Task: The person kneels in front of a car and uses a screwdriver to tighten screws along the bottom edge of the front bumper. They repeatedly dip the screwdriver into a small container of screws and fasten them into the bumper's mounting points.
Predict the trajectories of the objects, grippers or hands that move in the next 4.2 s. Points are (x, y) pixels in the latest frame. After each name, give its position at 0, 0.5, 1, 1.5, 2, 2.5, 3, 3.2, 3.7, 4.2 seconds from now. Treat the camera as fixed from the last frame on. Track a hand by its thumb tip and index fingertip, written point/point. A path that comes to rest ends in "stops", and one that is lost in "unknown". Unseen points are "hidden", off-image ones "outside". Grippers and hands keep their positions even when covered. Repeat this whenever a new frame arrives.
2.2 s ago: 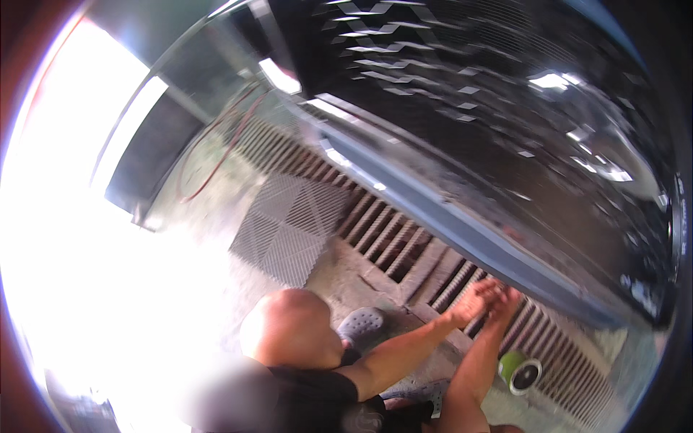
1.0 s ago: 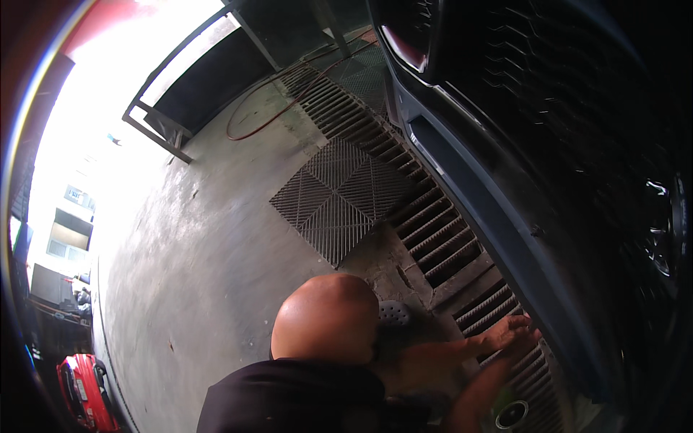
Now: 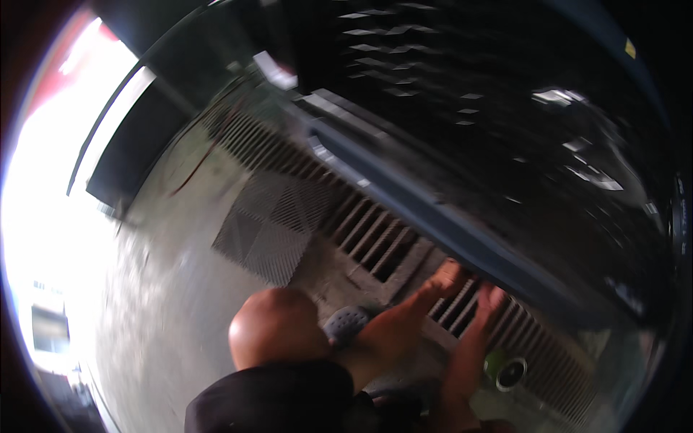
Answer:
left hand: (460, 268)/(474, 256) (469, 241)/(482, 243) (476, 234)/(486, 236) (475, 237)/(485, 238) (473, 259)/(476, 254) (475, 254)/(476, 248) (471, 262)/(473, 251) (469, 254)/(471, 249) (473, 257)/(479, 255) (485, 261)/(489, 264)
right hand: (507, 273)/(502, 260) (500, 273)/(500, 266) (507, 270)/(504, 262) (504, 262)/(501, 255) (502, 260)/(497, 251) (508, 267)/(503, 255) (511, 267)/(506, 257) (517, 277)/(512, 268) (497, 288)/(495, 283) (503, 290)/(500, 286)

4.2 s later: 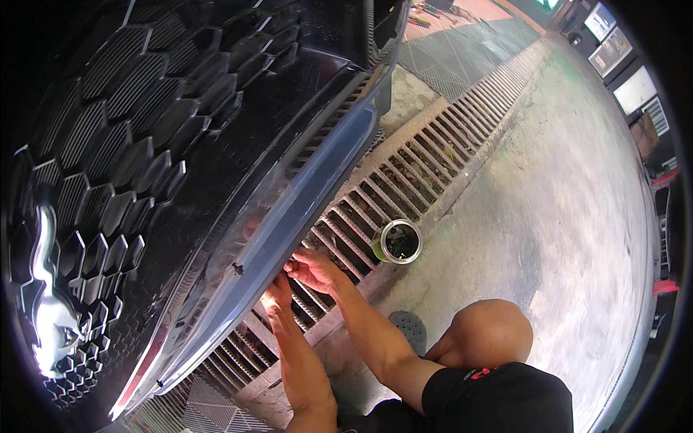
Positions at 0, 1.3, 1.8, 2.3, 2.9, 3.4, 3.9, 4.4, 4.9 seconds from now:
left hand: (258, 265)/(266, 254) (260, 263)/(264, 256) (256, 271)/(258, 263) (280, 274)/(283, 270) (285, 276)/(292, 277) (291, 270)/(298, 272) (291, 269)/(298, 271) (286, 275)/(296, 279) (285, 270)/(292, 271)
right hand: (293, 249)/(287, 252) (276, 251)/(275, 245) (267, 256)/(265, 252) (272, 252)/(278, 258) (275, 245)/(276, 256) (277, 239)/(277, 248) (279, 238)/(279, 247) (280, 245)/(276, 256) (283, 239)/(278, 248)

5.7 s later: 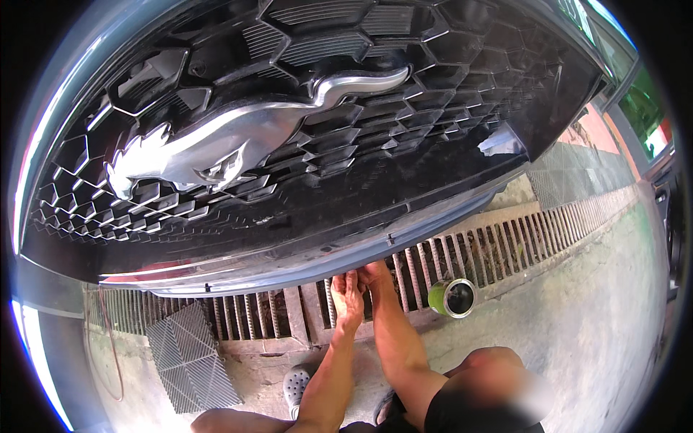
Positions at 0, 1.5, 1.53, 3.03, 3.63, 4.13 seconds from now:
small metal screwdriver: (353, 274) hidden hidden (332, 276) (336, 276) (349, 270)
left hand: (352, 266)/(357, 270) (363, 274)/(365, 266) (361, 274)/(363, 266) (334, 270)/(339, 275) (331, 273)/(335, 280) (349, 274)/(350, 279)
right hand: (358, 241)/(345, 246) (374, 242)/(359, 239) (373, 242)/(358, 240) (356, 244)/(342, 247) (353, 244)/(340, 245) (353, 245)/(344, 241)

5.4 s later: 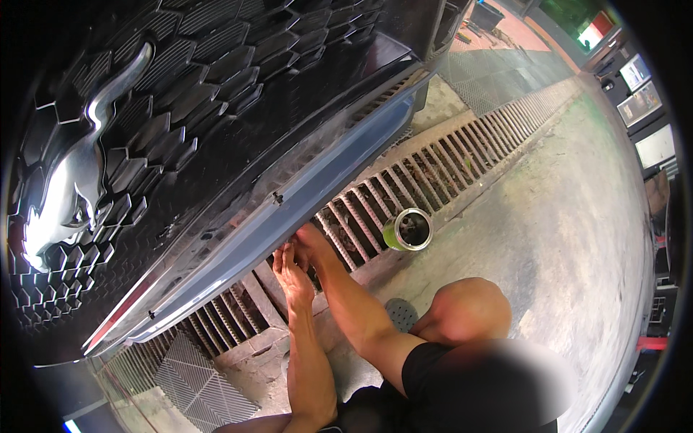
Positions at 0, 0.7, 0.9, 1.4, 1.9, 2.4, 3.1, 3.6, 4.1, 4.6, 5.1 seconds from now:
small metal screwdriver: (290, 241) (282, 251) (275, 253) hidden hidden hidden hidden hidden hidden (297, 237) (278, 249)
left hand: (291, 243)/(295, 242) (270, 249)/(274, 245) (260, 250)/(263, 244) (239, 241)/(245, 229) (249, 226)/(255, 215) (260, 221)/(267, 211) (281, 240)/(280, 231) (279, 234)/(275, 222) (276, 231)/(275, 224) (266, 231)/(274, 225) (263, 232)/(273, 230)
right hand: (286, 213)/(277, 220) (286, 213)/(278, 214) (283, 213)/(276, 210) (280, 213)/(274, 208) (300, 205)/(290, 202) (296, 203)/(288, 201) (298, 201)/(291, 200) (299, 196)/(294, 194) (318, 202)/(313, 200) (304, 238)/(302, 234) (283, 244)/(285, 245)

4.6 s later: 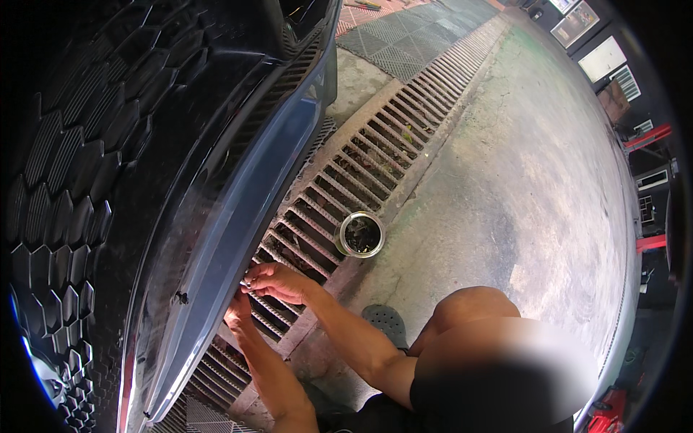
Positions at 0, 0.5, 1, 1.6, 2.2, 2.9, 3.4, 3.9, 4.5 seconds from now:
small metal screwdriver: (245, 283) (233, 299) (241, 289) (247, 285) (240, 282) (239, 283) (250, 284) (250, 278) (250, 285)
left hand: (216, 284)/(222, 275) (215, 285)/(224, 279) (220, 274)/(227, 269) (219, 271)/(226, 272) (214, 267)/(221, 265) (214, 270)/(221, 262) (225, 271)/(238, 270) (255, 280)/(262, 275) (250, 288)/(254, 282)
right hand: (249, 285)/(246, 281) (234, 296)/(236, 296) (263, 280)/(266, 276) (309, 283)/(309, 280) (308, 282)/(307, 281) (303, 281)/(303, 285) (273, 268)/(269, 269) (248, 269)/(246, 268) (236, 255)/(234, 254)

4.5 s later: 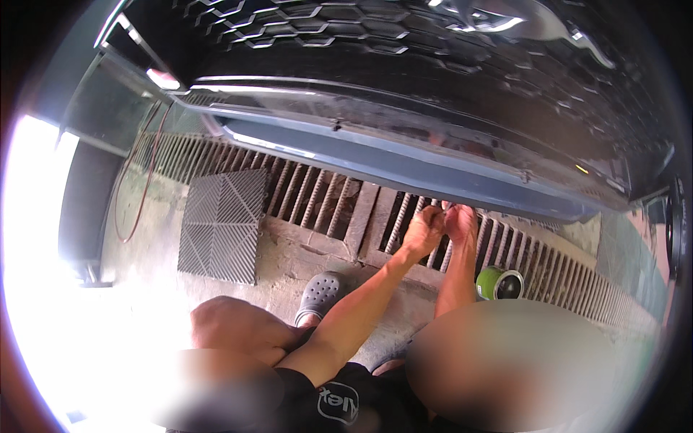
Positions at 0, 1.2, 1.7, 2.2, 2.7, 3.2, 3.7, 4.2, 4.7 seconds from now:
small metal screwdriver: (443, 213) (449, 211) (457, 213) (458, 212) (458, 211) (459, 207) (456, 209) (457, 211) (445, 215)
left hand: (443, 214)/(445, 216) (454, 210)/(457, 202) (460, 216)/(460, 204) (461, 215)/(463, 203) (464, 212)/(465, 208) (458, 211)/(460, 204) (452, 213)/(453, 210) (460, 213)/(461, 207) (459, 214)/(462, 209)

